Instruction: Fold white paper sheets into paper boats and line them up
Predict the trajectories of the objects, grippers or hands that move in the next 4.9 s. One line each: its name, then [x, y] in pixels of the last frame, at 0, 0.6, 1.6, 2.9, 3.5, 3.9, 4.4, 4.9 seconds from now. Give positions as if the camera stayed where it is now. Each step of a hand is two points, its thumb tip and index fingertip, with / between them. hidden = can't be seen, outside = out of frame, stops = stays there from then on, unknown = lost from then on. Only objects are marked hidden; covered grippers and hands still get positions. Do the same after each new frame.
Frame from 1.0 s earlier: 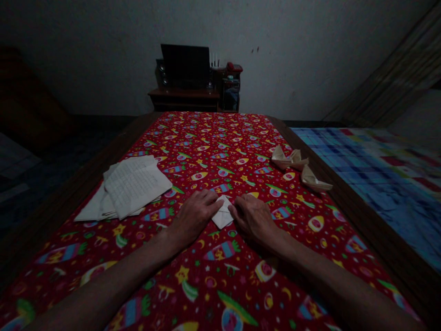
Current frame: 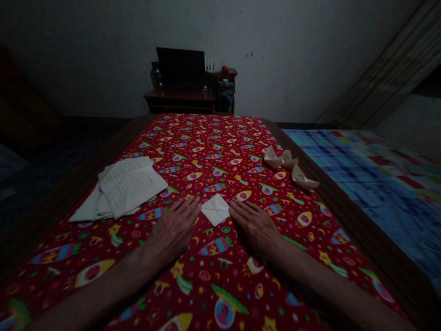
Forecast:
white folded paper boat: [216, 210] [217, 209] [213, 207] [209, 210] [208, 207] [207, 205] [207, 204] [211, 202]
left hand: [189, 224]/[204, 207] [208, 201]/[201, 208] [210, 199]/[211, 202] [203, 211]/[204, 212] [204, 219]/[205, 216] [202, 211]/[198, 216] [198, 205]/[196, 211] [207, 216]/[215, 206]
right hand: [240, 224]/[227, 210] [234, 218]/[227, 212] [221, 195]/[219, 199] [215, 233]/[210, 224] [214, 223]/[207, 218] [216, 206]/[217, 211] [215, 202]/[220, 205] [215, 201]/[219, 205]

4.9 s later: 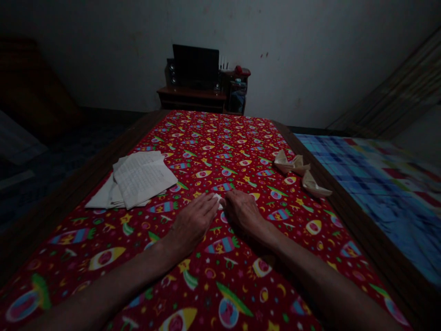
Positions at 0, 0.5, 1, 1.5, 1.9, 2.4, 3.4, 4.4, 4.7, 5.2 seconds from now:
white folded paper boat: [220, 201] [218, 201] [218, 204] [218, 204] [213, 201] [212, 200] stops
left hand: [215, 215]/[223, 205] [216, 224]/[224, 207] [209, 223]/[215, 209] [200, 217]/[203, 211] [206, 203]/[213, 197] [207, 205]/[213, 198] [209, 205]/[215, 194] [208, 205]/[216, 194] [205, 204]/[216, 193] [206, 198]/[216, 191]
right hand: [223, 200]/[227, 205] [224, 200]/[227, 202] [241, 222]/[226, 208] [235, 215]/[228, 209] [222, 209]/[219, 207] [223, 207]/[218, 205] [224, 211]/[215, 207] [223, 209]/[217, 207] [220, 208]/[216, 205] [220, 208]/[214, 202]

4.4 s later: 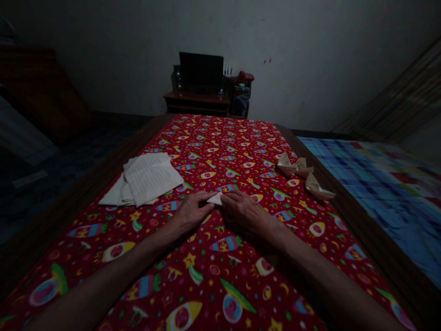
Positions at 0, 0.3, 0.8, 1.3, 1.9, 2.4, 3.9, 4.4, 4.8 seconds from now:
white folded paper boat: [216, 200] [216, 199] [216, 197] [217, 198] [214, 198] [211, 195] [218, 198] [219, 206] [220, 208]
left hand: [212, 204]/[221, 195] [210, 204]/[220, 193] [211, 198]/[220, 191] [215, 199]/[222, 193] [211, 196]/[218, 193] [214, 196]/[209, 184] [214, 205]/[220, 186] [210, 209]/[222, 194] [212, 208]/[220, 199]
right hand: [227, 209]/[221, 206] [225, 208]/[221, 205] [225, 208]/[219, 202] [224, 208]/[217, 204] [223, 208]/[213, 199] [220, 208]/[213, 200] [224, 204]/[224, 208] [227, 209]/[220, 204] [230, 207]/[225, 200]

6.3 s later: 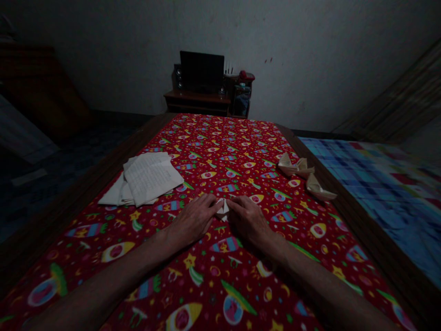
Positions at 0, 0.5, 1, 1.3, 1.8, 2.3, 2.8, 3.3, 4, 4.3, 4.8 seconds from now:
left hand: [214, 214]/[225, 205] [212, 216]/[224, 207] [213, 226]/[229, 215] [208, 231]/[226, 222] [213, 231]/[226, 224] [204, 233]/[224, 221] [203, 233]/[224, 221] [219, 204]/[216, 201] [222, 201]/[223, 199] [223, 202]/[223, 204] [219, 202]/[219, 203]
right hand: [232, 210]/[225, 206] [230, 213]/[226, 212] [231, 216]/[224, 214] [231, 217]/[223, 216] [230, 221]/[217, 210] [235, 229]/[221, 213] [228, 220]/[217, 207] [226, 211]/[224, 207] [231, 203]/[228, 206] [233, 206]/[229, 209] [235, 205]/[235, 210]

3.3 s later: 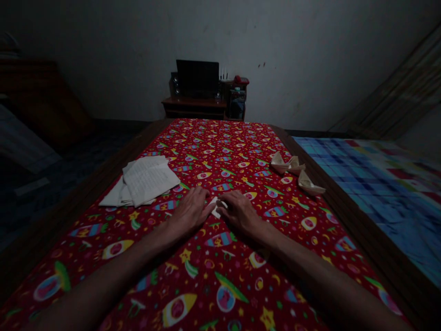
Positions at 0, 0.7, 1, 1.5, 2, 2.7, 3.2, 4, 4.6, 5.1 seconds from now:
left hand: [213, 202]/[211, 199] [216, 198]/[217, 197] [216, 199]/[217, 201] [212, 200]/[212, 201] [201, 196]/[203, 196] [209, 214]/[219, 188] [211, 204]/[211, 206] [217, 211]/[212, 192] [215, 206]/[216, 194] [215, 207]/[216, 203]
right hand: [220, 208]/[218, 204] [225, 201]/[222, 204] [226, 203]/[222, 205] [228, 201]/[228, 206] [235, 199]/[234, 201] [235, 204]/[236, 206] [232, 208]/[230, 206] [230, 204]/[232, 208] [223, 209]/[222, 196] [225, 205]/[225, 208]

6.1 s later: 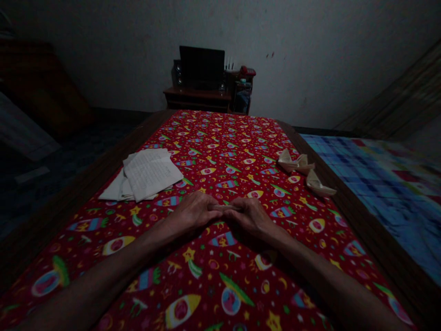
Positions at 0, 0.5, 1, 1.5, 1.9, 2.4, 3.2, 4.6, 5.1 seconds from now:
white folded paper boat: [222, 209] [220, 206] [222, 207] [224, 206] [226, 204] [230, 208] [226, 209] [230, 196] [226, 197]
left hand: [221, 212]/[211, 217] [212, 211]/[206, 215] [215, 205]/[210, 212] [210, 205]/[205, 208] [209, 202]/[206, 206] [212, 203]/[214, 205] [214, 208]/[220, 208] [227, 202]/[227, 201] [227, 203]/[223, 210]
right hand: [228, 212]/[237, 220] [232, 208]/[241, 216] [235, 210]/[246, 215] [240, 207]/[248, 214] [243, 205]/[249, 215] [242, 196]/[240, 197] [241, 211]/[240, 218] [237, 202]/[232, 211] [234, 203]/[226, 204]

